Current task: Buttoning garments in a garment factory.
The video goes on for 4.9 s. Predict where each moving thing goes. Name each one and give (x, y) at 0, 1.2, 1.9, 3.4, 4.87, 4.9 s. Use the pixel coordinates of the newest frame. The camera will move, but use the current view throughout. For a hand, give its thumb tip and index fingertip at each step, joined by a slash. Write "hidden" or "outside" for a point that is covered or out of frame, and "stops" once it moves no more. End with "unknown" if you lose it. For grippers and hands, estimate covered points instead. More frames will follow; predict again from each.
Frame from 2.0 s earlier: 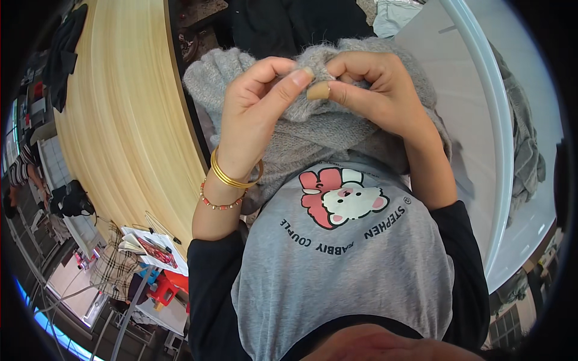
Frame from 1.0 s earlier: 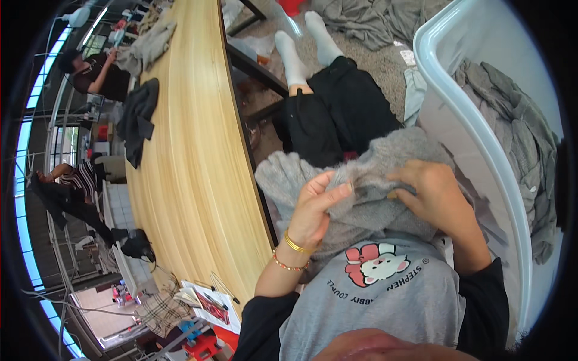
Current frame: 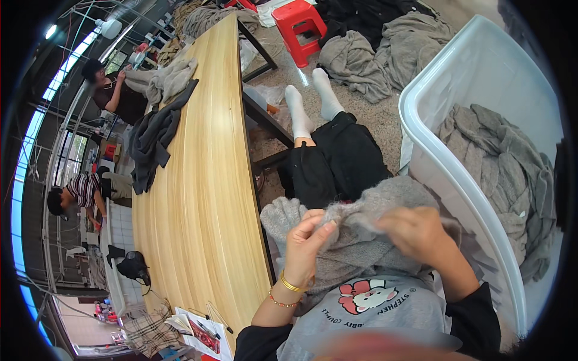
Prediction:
fuzzy light grey knit cardigan: (357, 235) (338, 242) (339, 248) (337, 242) (346, 248) (346, 248)
left hand: (331, 226)/(333, 218) (345, 243)/(334, 229) (344, 244)/(345, 236) (351, 253)/(354, 244) (315, 230)/(316, 225) (320, 231)/(321, 227)
right hand: (389, 231)/(383, 220) (362, 235)/(349, 232) (368, 237)/(361, 228) (378, 233)/(355, 225) (425, 185)/(415, 175) (418, 193)/(408, 182)

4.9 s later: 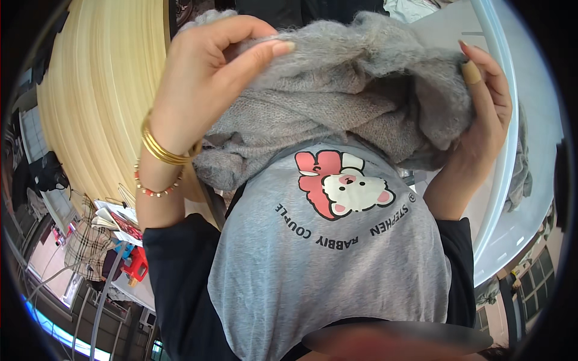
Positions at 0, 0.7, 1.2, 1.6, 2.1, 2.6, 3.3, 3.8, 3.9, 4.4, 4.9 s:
fuzzy light grey knit cardigan: (330, 95) (309, 90) (315, 84) (320, 83) (313, 85) (314, 88) (317, 83) (314, 84) (315, 87) (311, 88) (317, 85)
left hand: (282, 53)/(284, 46) (311, 48)/(310, 43) (312, 58)/(329, 49) (322, 54)/(333, 44) (342, 70)/(348, 60) (341, 76)/(342, 55) (340, 82)/(330, 59) (328, 85)/(330, 69) (326, 87)/(330, 71) (327, 85)/(340, 76) (333, 83)/(339, 76)
right hand: (470, 72)/(459, 48) (333, 67)/(332, 56) (343, 76)/(335, 64) (403, 76)/(391, 43) (371, 98)/(364, 86) (368, 83)/(364, 70) (365, 78)/(354, 49) (367, 87)/(363, 64) (370, 90)/(367, 67) (373, 94)/(372, 78) (372, 91)/(357, 58)

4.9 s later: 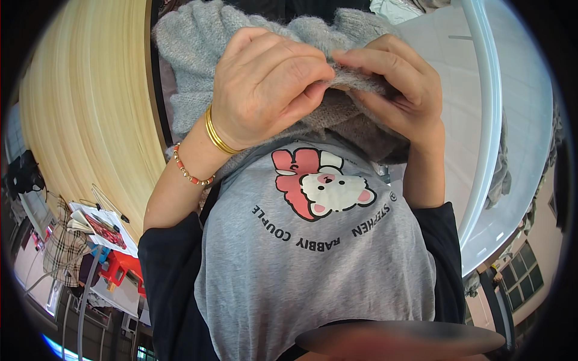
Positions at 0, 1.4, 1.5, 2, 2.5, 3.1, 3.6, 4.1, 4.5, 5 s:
left hand: (315, 80)/(323, 73) (312, 74)/(323, 65) (312, 76)/(323, 67) (318, 78)/(328, 71) (313, 69)/(322, 50) (309, 82)/(320, 70) (315, 86)/(321, 77) (314, 92)/(323, 81) (312, 92)/(325, 82) (309, 80)/(339, 55)
right hand: (355, 90)/(343, 55) (352, 85)/(356, 67) (351, 84)/(352, 60) (348, 84)/(339, 57) (349, 73)/(350, 55) (350, 90)/(353, 72) (354, 96)/(351, 77) (345, 89)/(337, 63) (345, 79)/(334, 58) (355, 81)/(359, 68)

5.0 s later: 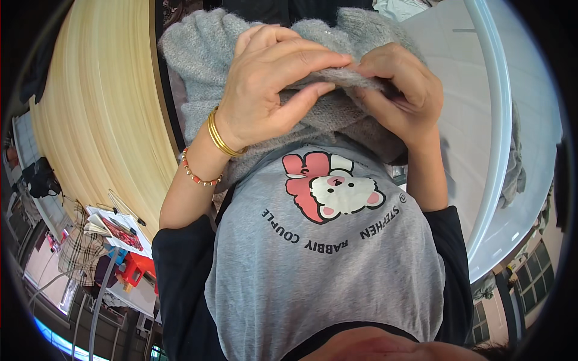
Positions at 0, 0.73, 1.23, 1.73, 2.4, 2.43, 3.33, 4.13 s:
fuzzy light grey knit cardigan: (307, 86) (305, 85) (303, 86) (308, 97) (503, 232) (511, 253) (305, 83) (299, 77)
left hand: (313, 85)/(340, 58) (321, 88)/(332, 72) (327, 96)/(332, 78) (266, 59)/(261, 52) unknown
right hand: (358, 83)/(361, 70) (357, 91)/(362, 72) (358, 104)/(361, 84) (415, 98)/(396, 80) (531, 229)/(537, 214) (527, 238)/(535, 225) (330, 68)/(326, 54) (340, 66)/(331, 46)

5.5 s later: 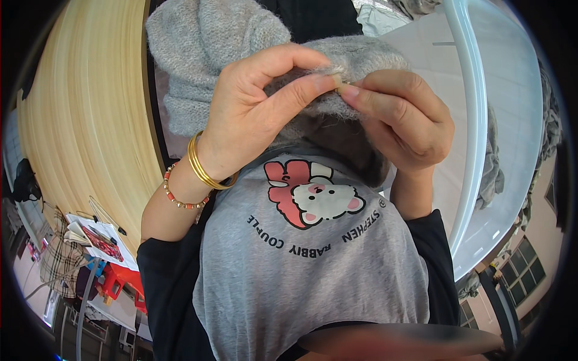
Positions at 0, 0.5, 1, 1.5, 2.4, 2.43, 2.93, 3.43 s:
fuzzy light grey knit cardigan: (294, 86) (294, 85) (288, 91) (284, 97) (285, 87) (285, 87) (291, 81) (290, 74)
left hand: (327, 85)/(327, 71) (323, 104)/(324, 70) (316, 99)/(320, 85) (306, 105)/(318, 93) (308, 107)/(323, 99) (308, 107)/(324, 98) (311, 97)/(326, 88) (305, 101)/(317, 91)
right hand: (357, 103)/(351, 91) (358, 105)/(351, 89) (359, 103)/(342, 67) (359, 111)/(352, 90) (359, 122)/(354, 103) (358, 123)/(354, 103) (356, 112)/(356, 91) (348, 124)/(344, 102)

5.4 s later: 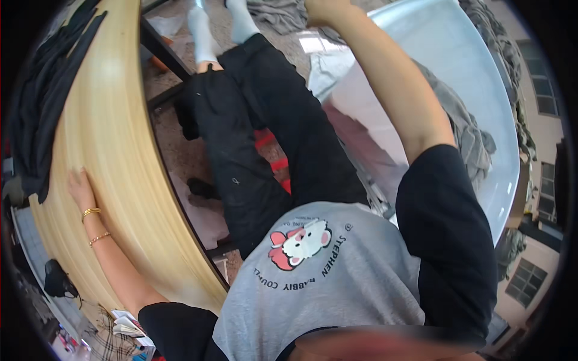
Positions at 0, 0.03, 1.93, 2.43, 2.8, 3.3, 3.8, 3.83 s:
dark charcoal garment: (47, 95) (47, 95) (47, 95) (47, 95) (59, 127) (81, 149) (94, 179) (101, 172)
large translucent plastic bin: (429, 135) (428, 134) (442, 161) (451, 163) (459, 166) (476, 171) stops
left hand: (80, 169)/(69, 169) (82, 166)/(72, 166) (76, 148)/(56, 150) (71, 157)/(51, 154) (81, 135)/(70, 128) (114, 176)/(104, 170) (197, 139)/(154, 101) (165, 129)/(126, 100)
right hand: (311, 17)/(314, 11) (319, 24)/(322, 17) (463, 98)/(463, 97) unknown

